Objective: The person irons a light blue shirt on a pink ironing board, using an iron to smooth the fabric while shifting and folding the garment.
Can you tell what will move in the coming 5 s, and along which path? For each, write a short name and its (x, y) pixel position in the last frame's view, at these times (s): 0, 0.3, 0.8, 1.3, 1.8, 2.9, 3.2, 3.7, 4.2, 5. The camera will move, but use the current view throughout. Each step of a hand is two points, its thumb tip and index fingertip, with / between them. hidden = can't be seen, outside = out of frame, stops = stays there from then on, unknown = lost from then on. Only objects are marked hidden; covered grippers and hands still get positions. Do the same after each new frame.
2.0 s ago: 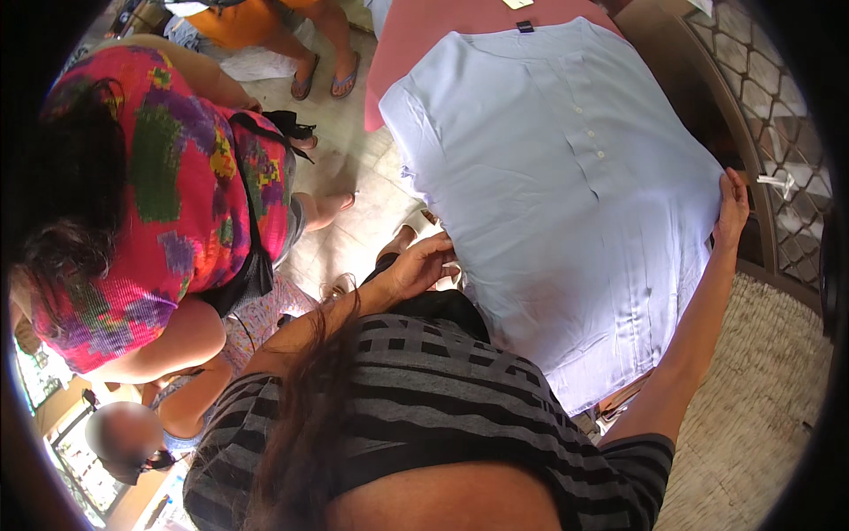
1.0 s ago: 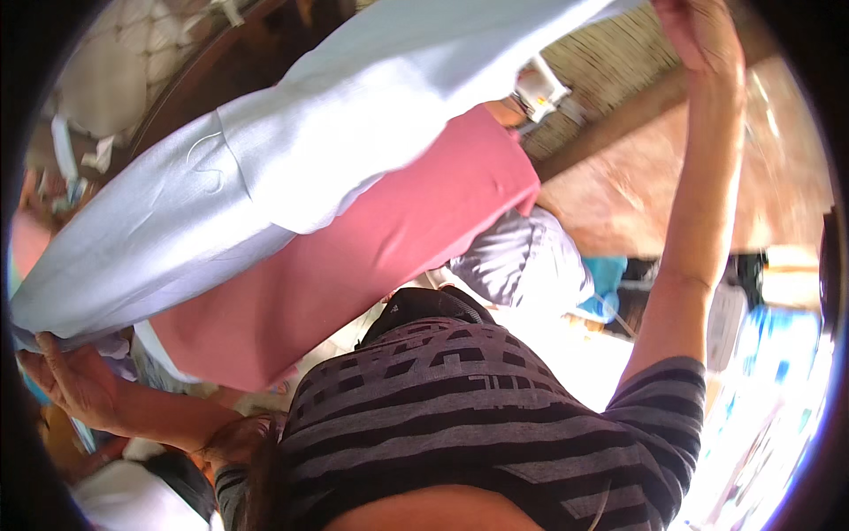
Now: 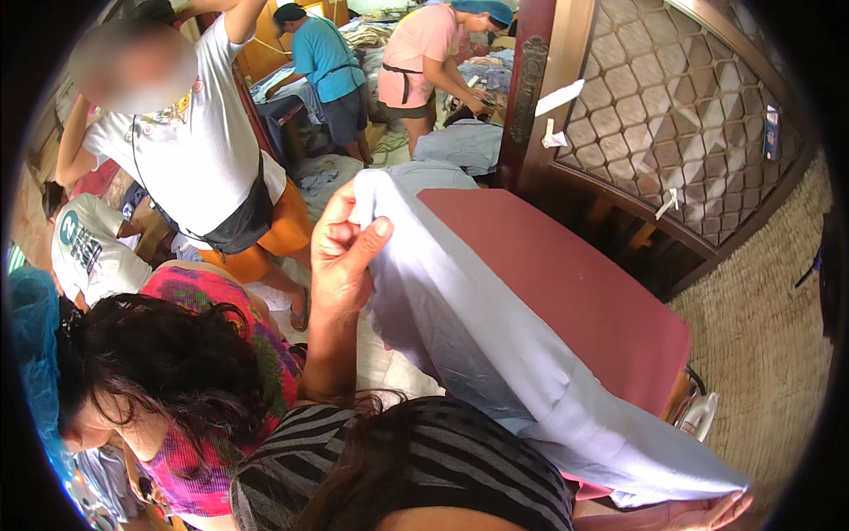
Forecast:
light blue blouse with button placket: (511, 358) (490, 334) (516, 325) (616, 373) outside outside outside outside outside (516, 517)
left hand: (391, 226)/(375, 174) (351, 208)/(329, 166) (416, 186)/(408, 147) (485, 179)/(493, 140) (628, 423)/(648, 403) (627, 505)/(640, 491) (643, 472)/(654, 466) (576, 469)/(586, 464) (576, 470)/(588, 464) (497, 443)/(492, 442)
right hand: (735, 484)/(747, 478) (740, 457)/(750, 454) (721, 501)/(737, 504) unknown

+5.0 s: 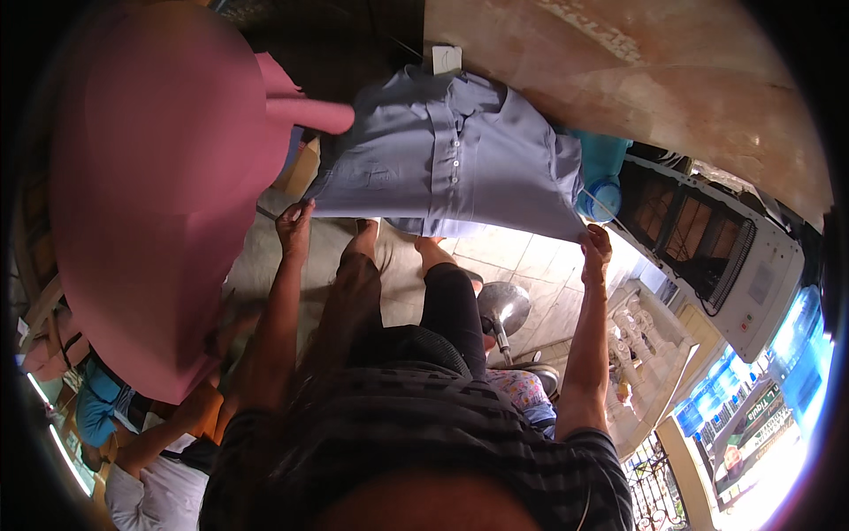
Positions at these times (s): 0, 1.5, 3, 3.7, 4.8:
light blue blouse with button placket: (451, 159) (440, 145) (459, 163) (454, 142) (353, 199)
left hand: (310, 200)/(311, 204) (446, 229)/(453, 208) (465, 134)/(467, 120) (461, 167)/(464, 142) (245, 335)/(252, 321)
right hand: (583, 233)/(591, 223) (474, 82)/(474, 65) (521, 104)/(525, 100) (503, 126)/(511, 111) (401, 190)/(393, 175)

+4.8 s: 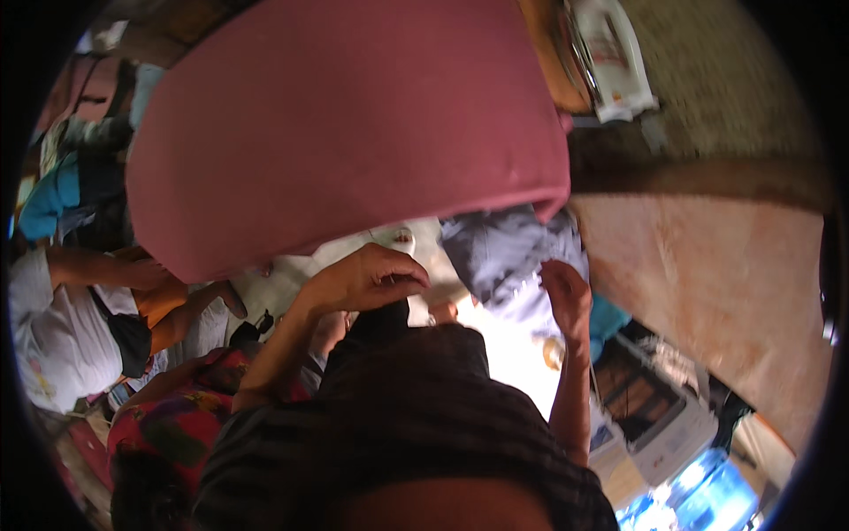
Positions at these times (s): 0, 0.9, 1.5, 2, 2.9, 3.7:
light blue shirt with chest pocket: hidden (122, 179) (122, 179) (120, 189) (94, 187) (125, 132)
left hand: (417, 290)/(423, 283) (183, 187)/(161, 186) (163, 202)/(172, 203) (158, 210)/(158, 209) (80, 156)/(77, 157) unknown
right hand: (545, 275)/(545, 264) (434, 99)/(449, 70) (474, 95)/(487, 67) (490, 90)/(502, 64) (150, 106)/(140, 82) unknown

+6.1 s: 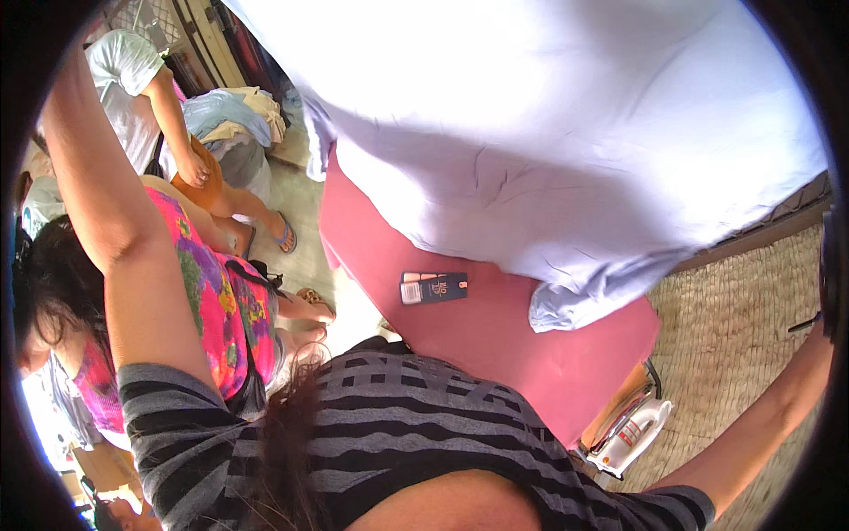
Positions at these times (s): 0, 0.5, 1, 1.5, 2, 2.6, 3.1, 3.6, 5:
light blue shirt with chest pocket: hidden (427, 111) (343, 119) (498, 270) (518, 275) (522, 286) (528, 295) (529, 291) (506, 284)

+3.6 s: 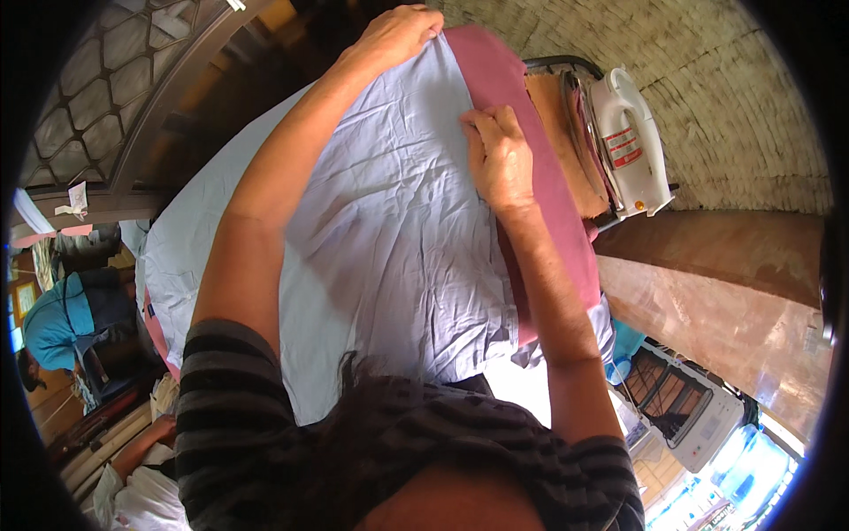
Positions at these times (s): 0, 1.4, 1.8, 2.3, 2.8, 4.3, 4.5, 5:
light blue shirt with chest pocket: (352, 226) (334, 254) (312, 250) (315, 271) (299, 267) (312, 264) (313, 263) (324, 257)
left hand: (434, 32)/(431, 30) (495, 152)/(471, 91) (464, 118)/(464, 81) (259, 274)/(223, 255) (166, 259)/(173, 273) (180, 277)/(169, 285) (183, 258)/(167, 269) (166, 267)/(163, 277)
right hand: (472, 130)/(468, 121) (516, 330)/(522, 316) (505, 151)/(502, 136) (478, 144)/(454, 116) (497, 132)/(472, 100) (496, 135)/(474, 103) (484, 133)/(463, 104) (490, 131)/(477, 101)

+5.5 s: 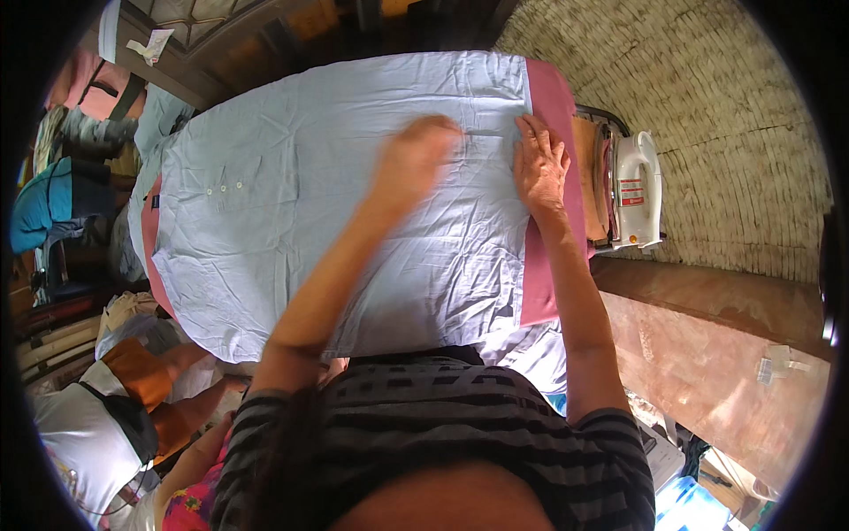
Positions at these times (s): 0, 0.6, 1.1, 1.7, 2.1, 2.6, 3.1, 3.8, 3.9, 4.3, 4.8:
light blue shirt with chest pocket: (345, 206) (343, 214) (343, 214) (343, 214) (343, 214) (343, 214) (343, 214) (311, 215) (306, 216) (300, 222) (314, 218)
white clothes iron: (634, 191) (634, 191) (634, 191) (595, 198) (511, 159) (455, 141) (423, 139) (368, 131) (349, 135) (271, 148) (272, 144)
left hand: (430, 138)/(430, 126) (446, 170)/(439, 128) (423, 168)/(414, 128) (424, 160)/(421, 125) (349, 159)/(348, 128) (326, 159)/(309, 130) (225, 167)/(207, 156) (181, 172)/(179, 184) (183, 173)/(181, 184) (186, 175)/(183, 172) (188, 173)/(186, 170)
right hand: (522, 148)/(523, 122) (472, 198)/(496, 153) (621, 185)/(642, 163) (609, 182)/(620, 183) (521, 152)/(538, 139) (465, 140)/(486, 115) (427, 135)/(452, 108) (370, 130)/(396, 101) (349, 131)/(377, 102) (266, 142)/(293, 113) (259, 143)/(293, 111)

